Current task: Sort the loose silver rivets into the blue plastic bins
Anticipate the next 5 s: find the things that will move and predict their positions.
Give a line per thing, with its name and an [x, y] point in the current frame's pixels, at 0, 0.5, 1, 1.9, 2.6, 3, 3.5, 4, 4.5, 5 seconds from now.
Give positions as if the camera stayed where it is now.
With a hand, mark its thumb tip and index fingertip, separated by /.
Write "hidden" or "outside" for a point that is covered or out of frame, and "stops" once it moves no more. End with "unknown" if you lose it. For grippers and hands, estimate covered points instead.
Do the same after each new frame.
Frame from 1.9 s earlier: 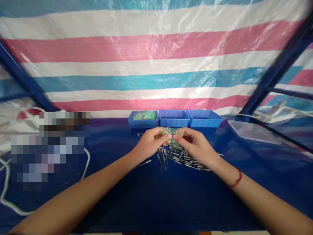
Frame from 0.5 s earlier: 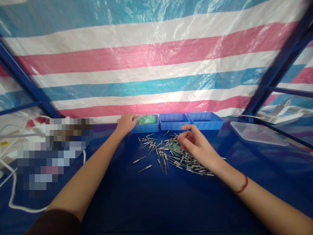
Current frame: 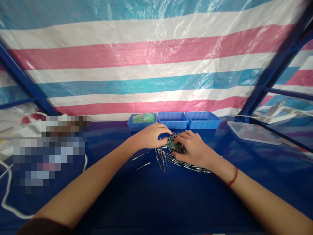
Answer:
small green plastic bag: [175, 146] [172, 143] [172, 143] [178, 130] [175, 131] [156, 114] [141, 118] hidden hidden hidden
left hand: [166, 138]/[173, 136] [171, 146]/[169, 143] [169, 143]/[172, 141] [175, 128]/[172, 127] [178, 132]/[178, 133] [152, 115]/[153, 109] [136, 119]/[135, 115] [186, 159]/[191, 153] [182, 154]/[181, 148] [182, 154]/[181, 148]
right hand: [174, 153]/[176, 146] [178, 146]/[178, 148] [177, 144]/[180, 149] [178, 136]/[180, 138] [181, 131]/[178, 130] [186, 124]/[185, 122] [190, 134]/[188, 131] [187, 145]/[183, 140] [189, 148]/[184, 138] [188, 147]/[188, 150]

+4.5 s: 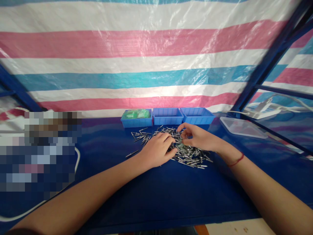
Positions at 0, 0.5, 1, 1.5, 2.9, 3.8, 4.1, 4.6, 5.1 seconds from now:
small green plastic bag: hidden hidden [177, 134] [171, 127] hidden hidden hidden hidden hidden
pile of silver rivets: [181, 150] [181, 150] [181, 150] [181, 150] [181, 150] [171, 142] [168, 143] [166, 141] [169, 142]
left hand: [177, 149]/[175, 144] [177, 149]/[175, 144] [175, 144]/[172, 132] [171, 133]/[170, 130] unknown
right hand: [183, 143]/[178, 133] [182, 142]/[182, 145] [180, 127]/[180, 130] [173, 134]/[172, 130] [178, 123]/[178, 118] [187, 159]/[180, 126] [183, 161]/[173, 131] [169, 148]/[165, 138] [172, 137]/[173, 128]

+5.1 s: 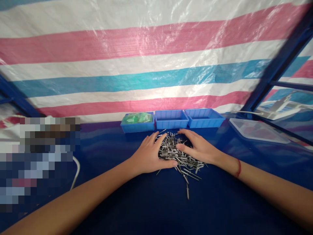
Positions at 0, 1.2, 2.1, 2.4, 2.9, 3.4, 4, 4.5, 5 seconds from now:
left hand: [176, 164]/[166, 133] [171, 176]/[170, 131] [173, 175]/[167, 133] [177, 177]/[171, 135] [166, 155]/[170, 140] [161, 150]/[168, 146] [173, 154]/[172, 150] [172, 154]/[171, 153] [171, 152]/[170, 152]
right hand: [178, 145]/[178, 133] [175, 173]/[169, 130] [176, 160]/[173, 131] [170, 151]/[169, 130] [180, 150]/[177, 146] [182, 153]/[176, 153] [177, 153]/[173, 153] [176, 150]/[177, 149] [179, 149]/[178, 150]

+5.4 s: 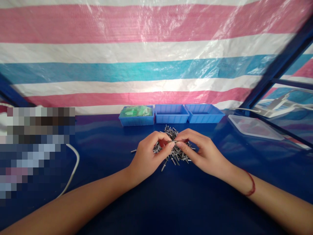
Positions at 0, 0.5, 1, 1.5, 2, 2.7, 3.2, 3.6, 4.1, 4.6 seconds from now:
silver rivet: [175, 141] [180, 107] hidden hidden hidden hidden hidden hidden hidden hidden
silver rivet: hidden hidden hidden [173, 137] [172, 140] [172, 141] [186, 107] hidden hidden hidden
left hand: [170, 144]/[168, 145] [154, 133]/[157, 126] [161, 139]/[164, 139] [170, 137]/[172, 135] [169, 143]/[170, 142] [169, 143]/[172, 143] [161, 132]/[165, 129] [158, 134]/[163, 133] [159, 139]/[161, 140] [164, 134]/[165, 136]
right hand: [178, 144]/[175, 145] [180, 108]/[180, 112] [180, 131]/[178, 130] [174, 143]/[171, 145] [173, 143]/[169, 144] [177, 145]/[175, 143] [188, 111]/[187, 108] [182, 120]/[180, 116] [181, 132]/[177, 133] [175, 140]/[171, 137]

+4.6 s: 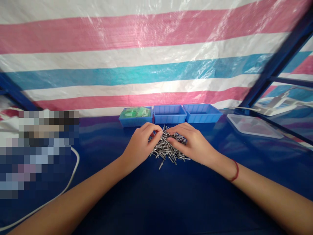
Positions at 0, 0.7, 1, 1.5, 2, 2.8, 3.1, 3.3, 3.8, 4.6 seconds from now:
silver rivet: [163, 132] [167, 135] [166, 135] [174, 112] hidden hidden hidden hidden hidden hidden
left hand: [160, 133]/[162, 135] [161, 137]/[163, 136] [161, 136]/[164, 137] [157, 131]/[160, 126] [151, 134]/[155, 134] [157, 137]/[164, 137] [157, 137]/[160, 138] [158, 137]/[157, 139] [163, 135]/[163, 136] [166, 137]/[167, 137]
right hand: [170, 138]/[167, 136] [169, 138]/[168, 137] [171, 140]/[169, 135] [179, 115]/[176, 115] [176, 121]/[173, 120] [180, 130]/[175, 129] [179, 130]/[175, 129] [179, 131]/[175, 130] [177, 134]/[173, 136] [173, 138]/[171, 141]

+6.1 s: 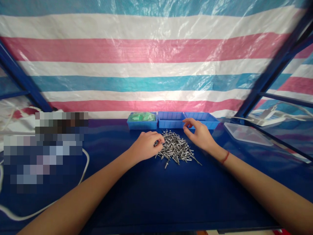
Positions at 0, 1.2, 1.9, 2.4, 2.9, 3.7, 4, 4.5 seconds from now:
silver rivet: hidden hidden [171, 140] [173, 134] [174, 134] [180, 118] hidden hidden
left hand: [160, 143]/[163, 145] [166, 150]/[165, 152] [170, 141]/[170, 141] [169, 138]/[170, 136] [169, 136]/[171, 136] [163, 133]/[166, 129] [153, 138]/[158, 141] [150, 151]/[148, 153]
right hand: [185, 128]/[182, 122] [182, 134]/[178, 128] [173, 142]/[173, 146] [177, 136]/[176, 140] [176, 137]/[174, 137] [183, 121]/[181, 121] [181, 118]/[178, 115] [181, 133]/[178, 129]

